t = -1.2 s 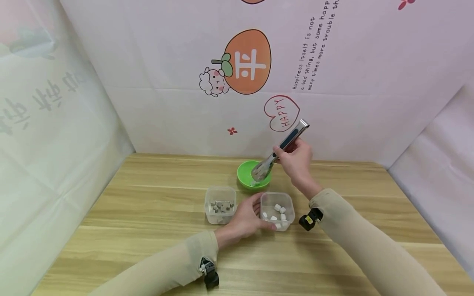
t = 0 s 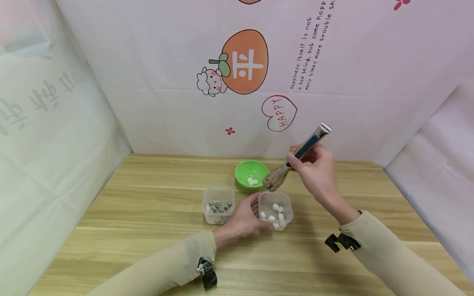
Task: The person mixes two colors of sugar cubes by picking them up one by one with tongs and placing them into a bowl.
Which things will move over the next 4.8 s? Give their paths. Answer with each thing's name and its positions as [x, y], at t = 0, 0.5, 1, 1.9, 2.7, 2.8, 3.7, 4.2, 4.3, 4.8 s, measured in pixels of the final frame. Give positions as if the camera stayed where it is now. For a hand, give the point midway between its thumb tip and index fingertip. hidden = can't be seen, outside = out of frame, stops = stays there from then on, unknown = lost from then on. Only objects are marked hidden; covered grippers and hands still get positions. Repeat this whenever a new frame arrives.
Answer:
metal tongs with dark teal grip: [297, 157] [291, 186] [288, 189] [290, 185] [305, 174] [307, 171] [299, 150] [284, 148] [282, 149] [275, 151]
white sugar cube: [272, 218] hidden hidden hidden [276, 205] [277, 202] [270, 177] [260, 174] [258, 174] [254, 177]
right hand: [296, 154] [290, 184] [287, 188] [292, 183] [305, 170] [307, 168] [300, 147] [284, 142] [282, 143] [277, 147]

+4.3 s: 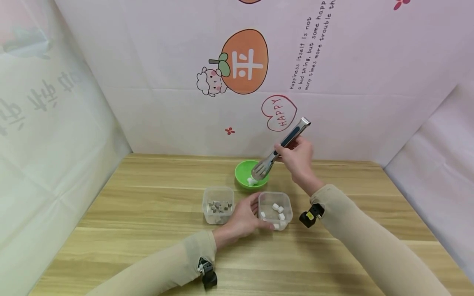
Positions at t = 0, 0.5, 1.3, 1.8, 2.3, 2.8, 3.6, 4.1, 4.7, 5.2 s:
metal tongs with dark teal grip: [281, 149] [275, 151] [294, 171] [284, 190] [284, 189] [285, 188] [303, 174] [303, 161] [289, 151] [282, 151]
white sugar cube: [258, 174] [254, 177] [246, 181] [246, 181] [246, 181] hidden hidden hidden hidden hidden
white sugar cube: [263, 214] [263, 214] [263, 214] [264, 213] [266, 213] [267, 213] [272, 204] [270, 189] [262, 175] [257, 175]
right hand: [282, 143] [277, 147] [292, 169] [283, 189] [283, 187] [285, 185] [304, 170] [304, 157] [291, 146] [284, 146]

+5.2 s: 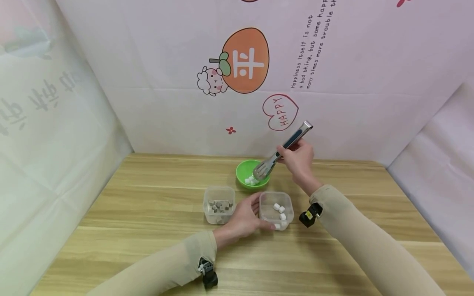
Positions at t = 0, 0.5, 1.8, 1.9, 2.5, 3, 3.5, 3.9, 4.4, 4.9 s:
metal tongs with dark teal grip: [283, 150] [286, 150] [291, 187] [290, 189] [286, 188] [288, 189] [297, 179] [304, 167] [300, 155] [283, 148]
white sugar cube: [283, 216] [283, 216] hidden hidden hidden hidden [277, 208] [277, 199] [272, 183] [260, 174]
right hand: [286, 145] [288, 145] [290, 186] [289, 188] [286, 186] [288, 188] [298, 176] [304, 164] [300, 150] [285, 144]

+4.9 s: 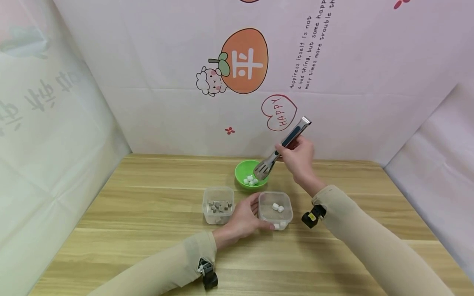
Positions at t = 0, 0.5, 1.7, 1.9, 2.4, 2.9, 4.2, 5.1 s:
metal tongs with dark teal grip: [282, 148] [278, 147] [292, 178] [290, 183] [284, 186] [286, 183] [291, 183] [304, 158]
white sugar cube: [283, 224] [283, 224] [283, 224] hidden hidden hidden [274, 213] [275, 188]
right hand: [284, 144] [279, 143] [293, 176] [291, 183] [284, 188] [287, 184] [292, 181] [304, 153]

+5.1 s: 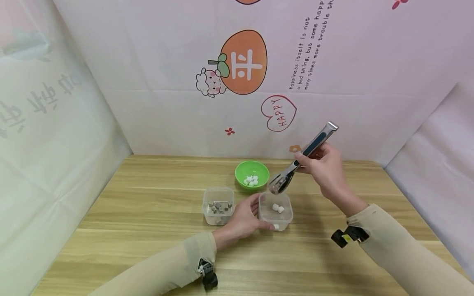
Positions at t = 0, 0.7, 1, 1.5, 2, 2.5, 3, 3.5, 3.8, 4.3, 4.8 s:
metal tongs with dark teal grip: [303, 158] [285, 145] [277, 147] [280, 148] [297, 159] [294, 181] [290, 187] stops
white sugar cube: [275, 188] [261, 170] [258, 172] hidden hidden hidden hidden hidden hidden hidden hidden
white sugar cube: [276, 226] [276, 226] [276, 226] [276, 226] [276, 226] [276, 226] hidden hidden hidden hidden [273, 214]
right hand: [303, 153] [285, 141] [278, 144] [282, 146] [296, 155] [292, 177] [288, 185] [290, 181] [287, 186] [288, 185] [290, 184]

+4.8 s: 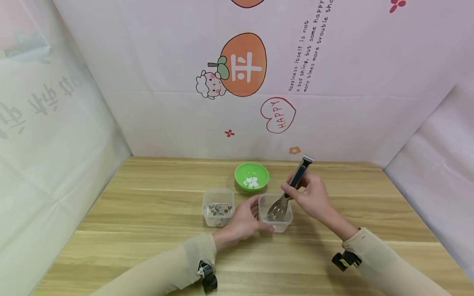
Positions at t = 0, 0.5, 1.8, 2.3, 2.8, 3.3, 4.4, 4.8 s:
metal tongs with dark teal grip: [290, 187] [299, 179] [279, 149] [272, 149] [281, 153] [293, 179] [286, 188] [286, 188]
white sugar cube: [273, 215] [275, 210] [258, 177] hidden hidden hidden hidden hidden
right hand: [290, 185] [298, 175] [279, 145] [272, 146] [282, 149] [291, 175] [286, 185] [285, 186]

